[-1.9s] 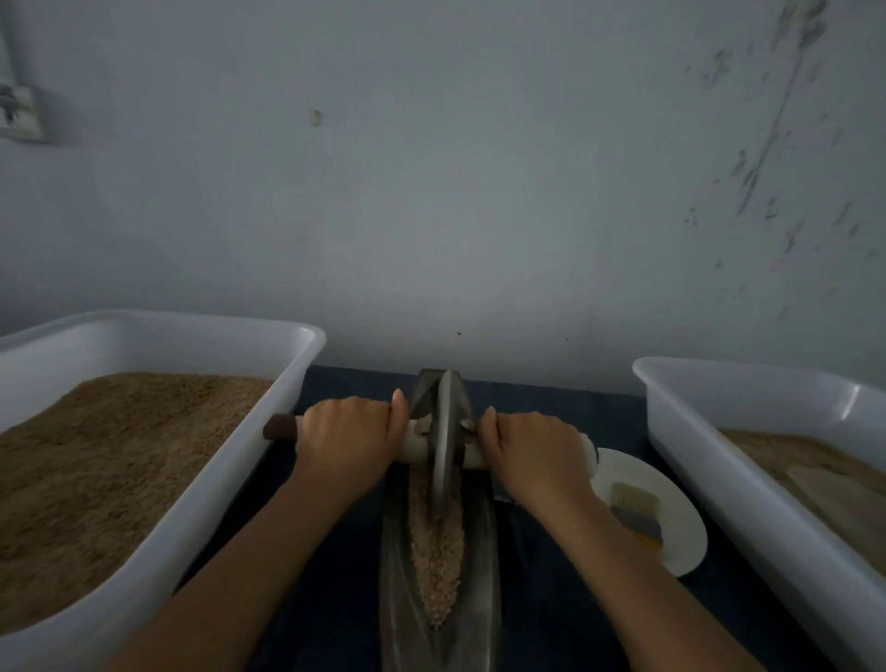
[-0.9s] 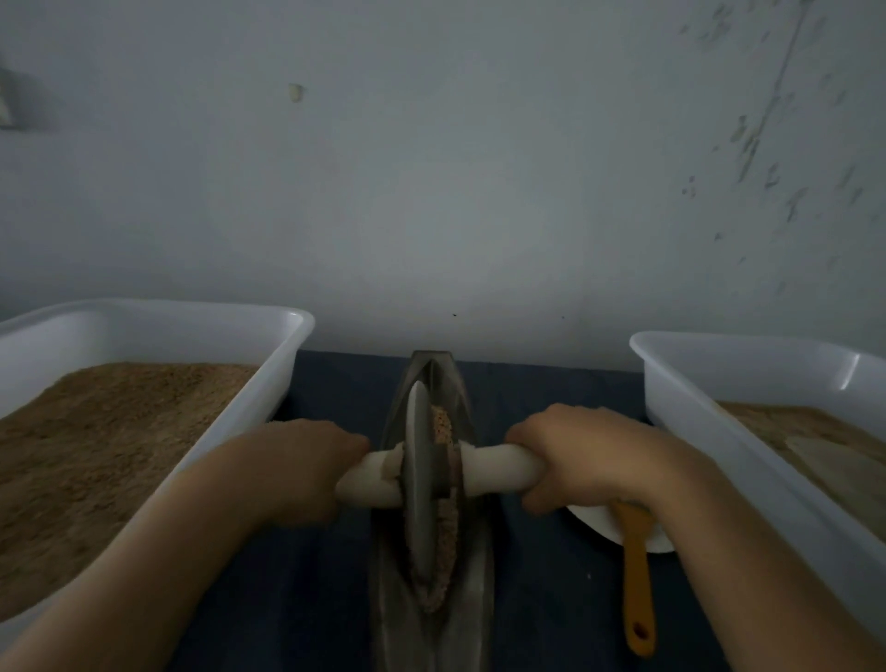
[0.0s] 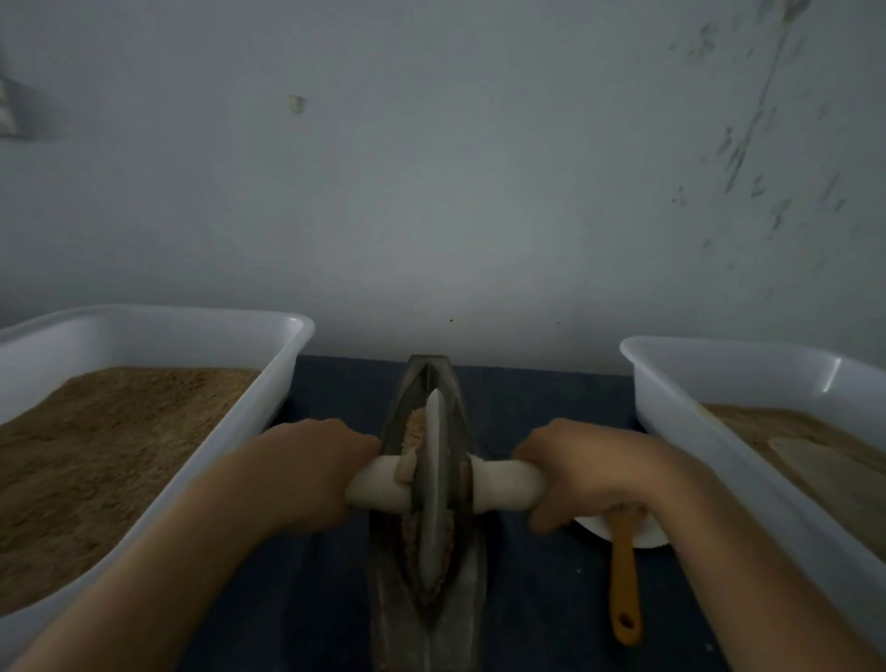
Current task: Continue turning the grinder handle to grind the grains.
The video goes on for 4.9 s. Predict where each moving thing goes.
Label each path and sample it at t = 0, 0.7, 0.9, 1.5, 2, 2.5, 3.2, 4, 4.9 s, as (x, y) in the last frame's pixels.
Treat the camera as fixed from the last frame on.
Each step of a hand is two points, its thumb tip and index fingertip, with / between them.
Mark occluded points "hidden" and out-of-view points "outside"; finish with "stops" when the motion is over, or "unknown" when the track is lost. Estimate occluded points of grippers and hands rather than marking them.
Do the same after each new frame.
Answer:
metal grinding wheel with white handle: (435, 484) (436, 434) (433, 467) (430, 422) (433, 481) (432, 422) (436, 471) (437, 477) (435, 445)
left hand: (364, 494)/(376, 474) (386, 433)/(390, 411) (373, 472)/(384, 447) (376, 455)/(378, 420) (367, 492)/(383, 464) (380, 453)/(382, 420) (373, 478)/(384, 454) (366, 486)/(380, 463) (376, 454)/(384, 427)
right hand: (530, 521)/(524, 505) (498, 451)/(500, 436) (523, 502)/(514, 482) (492, 443)/(499, 422) (528, 518)/(519, 493) (493, 435)/(495, 420) (520, 504)/(511, 483) (523, 511)/(515, 487) (499, 474)/(499, 449)

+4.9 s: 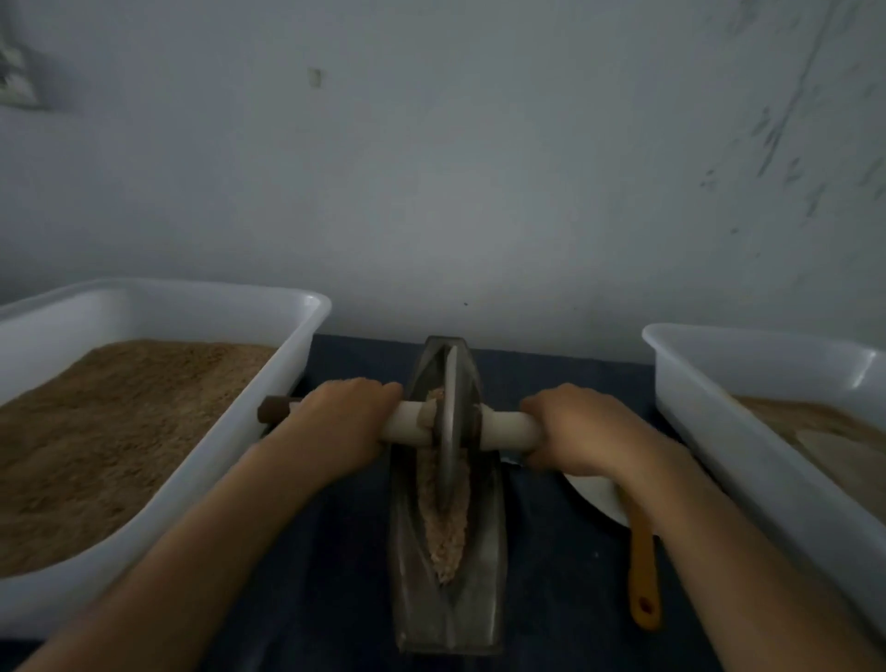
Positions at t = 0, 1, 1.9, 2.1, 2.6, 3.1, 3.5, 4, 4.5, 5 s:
metal grinding wheel with white handle: (451, 425) (451, 414) (447, 405) (453, 440) (454, 419) (449, 413) (455, 461) (446, 392) (454, 460) (444, 393)
left hand: (392, 432)/(401, 406) (399, 415)/(401, 396) (402, 410)/(404, 384) (393, 447)/(404, 418) (401, 418)/(408, 397) (384, 418)/(391, 391) (369, 475)/(384, 453) (386, 398)/(393, 376) (370, 474)/(383, 452) (390, 400)/(395, 376)
right hand: (516, 456)/(516, 432) (513, 436)/(517, 420) (507, 414)/(511, 405) (521, 477)/(518, 451) (505, 433)/(511, 421) (497, 432)/(492, 397) (532, 503)/(521, 476) (509, 400)/(500, 381) (535, 501)/(511, 469) (509, 405)/(507, 384)

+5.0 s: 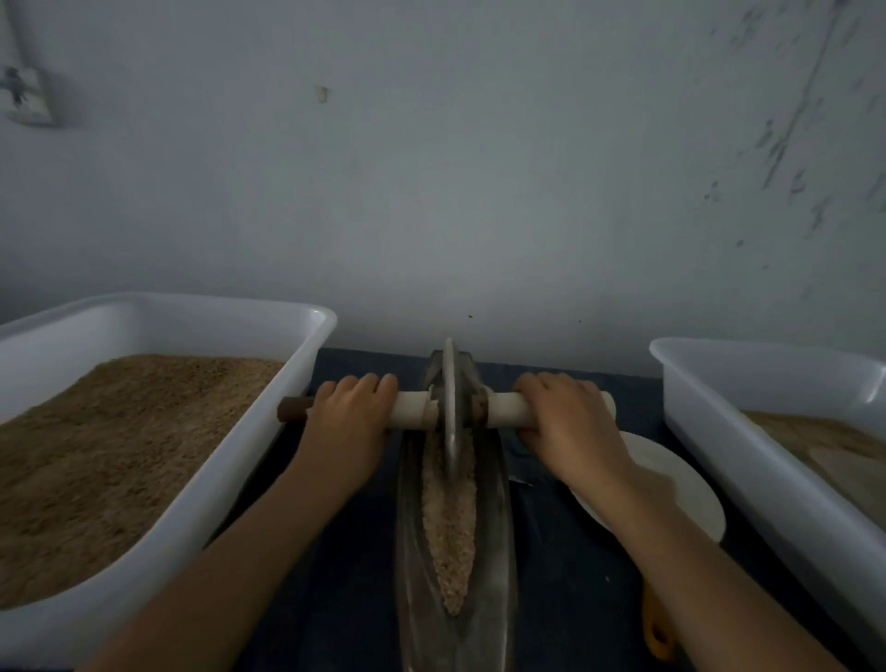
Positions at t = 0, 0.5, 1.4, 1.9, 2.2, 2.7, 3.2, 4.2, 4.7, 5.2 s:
metal grinding wheel with white handle: (451, 409) (462, 481) (460, 481) (454, 415) (459, 458) (455, 434) (460, 456) (458, 461) (455, 437) (457, 458)
left hand: (397, 416)/(401, 391) (379, 488)/(394, 462) (388, 487)/(402, 454) (388, 440)/(389, 414) (405, 456)/(403, 431) (401, 437)/(399, 415) (398, 460)/(396, 439) (399, 464)/(399, 439) (402, 439)/(398, 418) (398, 464)/(400, 438)
right hand: (517, 422)/(515, 400) (545, 524)/(529, 496) (539, 525)/(528, 496) (513, 429)/(508, 412) (517, 485)/(515, 466) (507, 445)/(508, 427) (519, 485)/(513, 465) (522, 485)/(515, 469) (508, 447)/(508, 434) (520, 484)/(516, 467)

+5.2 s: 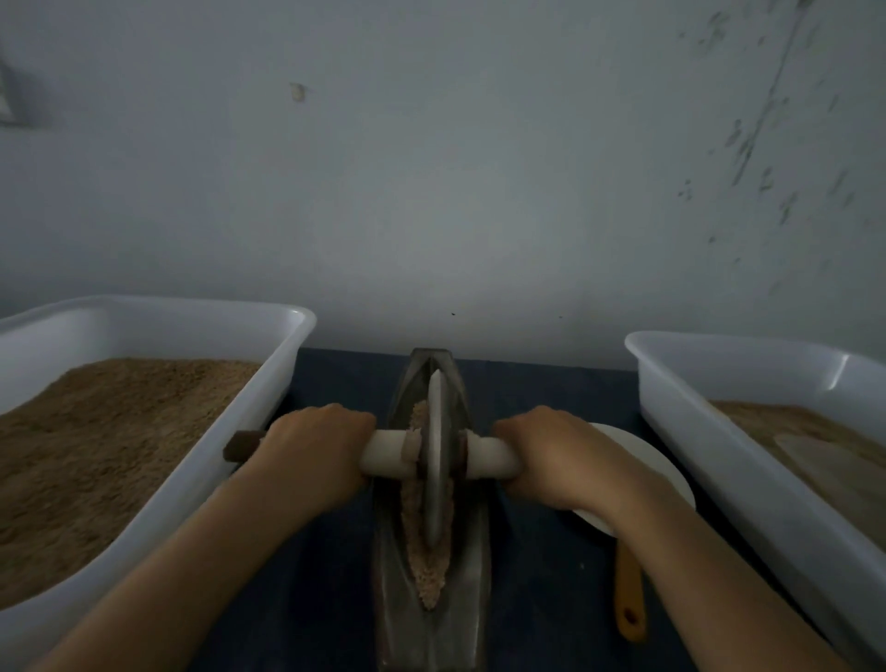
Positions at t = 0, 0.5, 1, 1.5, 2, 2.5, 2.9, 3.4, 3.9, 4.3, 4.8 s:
metal grinding wheel with white handle: (436, 454) (437, 437) (436, 441) (434, 440) (437, 443) (437, 436) (436, 419) (441, 461) (437, 418) (439, 475) (439, 410)
left hand: (377, 462)/(379, 436) (378, 438)/(376, 422) (375, 451)/(375, 428) (374, 456)/(374, 434) (377, 450)/(377, 426) (380, 443)/(378, 423) (381, 421)/(379, 400) (366, 482)/(371, 455) (380, 420)/(378, 401) (356, 504)/(365, 474) (378, 417)/(374, 397)
right hand: (498, 478)/(494, 461) (489, 452)/(492, 441) (495, 464)/(493, 446) (491, 458)/(492, 445) (493, 469)/(495, 454) (494, 463)/(490, 448) (493, 433)/(493, 425) (504, 501)/(496, 481) (492, 430)/(495, 421) (517, 526)/(513, 507) (492, 420)/(492, 407)

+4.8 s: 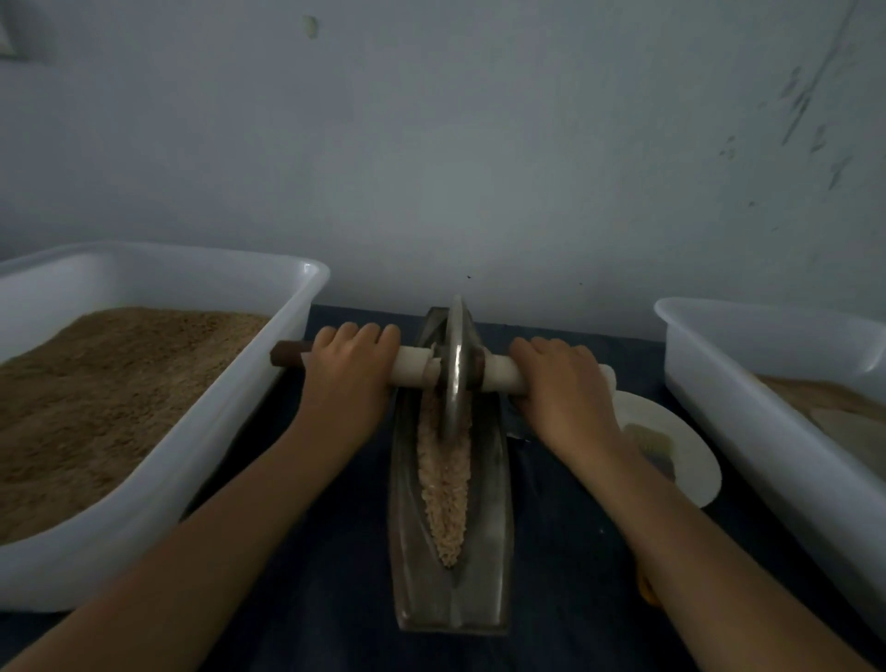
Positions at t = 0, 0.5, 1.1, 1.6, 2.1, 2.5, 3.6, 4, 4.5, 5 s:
metal grinding wheel with white handle: (457, 369) (464, 424) (458, 373) (461, 426) (458, 372) (459, 427) (457, 414) (453, 369) (461, 436) (454, 370)
left hand: (394, 373)/(390, 353) (380, 443)/(383, 412) (392, 374)/(390, 351) (375, 455)/(380, 425) (396, 374)/(394, 352) (374, 453)/(377, 419) (380, 439)/(383, 408) (394, 369)/(390, 350) (375, 466)/(374, 440) (398, 367)/(393, 353)
right hand: (512, 382)/(513, 368) (537, 478)/(526, 459) (511, 388)/(515, 376) (535, 472)/(531, 455) (510, 388)/(516, 379) (531, 474)/(528, 454) (521, 451)/(513, 436) (506, 381)/(511, 371) (535, 486)/(530, 471) (509, 378)/(509, 367)

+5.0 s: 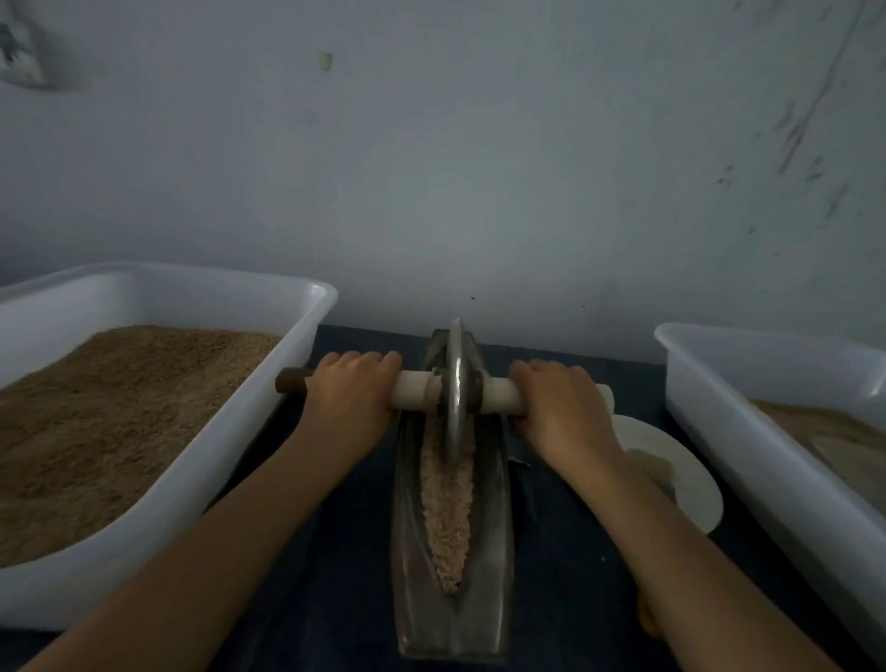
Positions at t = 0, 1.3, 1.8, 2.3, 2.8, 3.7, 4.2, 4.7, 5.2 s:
metal grinding wheel with white handle: (457, 392) (461, 426) (457, 409) (461, 432) (456, 407) (462, 438) (458, 393) (460, 450) (457, 383)
left hand: (402, 389)/(397, 374) (397, 431)/(400, 403) (400, 411)/(399, 388) (396, 437)/(401, 407) (403, 408)/(402, 384) (389, 450)/(394, 421) (404, 395)/(403, 372) (382, 462)/(389, 435) (385, 401)/(391, 372)
right hand: (510, 401)/(511, 390) (512, 463)/(514, 448) (508, 431)/(508, 420) (514, 464)/(514, 447) (505, 419)/(511, 408) (520, 475)/(513, 456) (505, 404)/(508, 393) (525, 495)/(516, 469) (508, 393)/(503, 381)

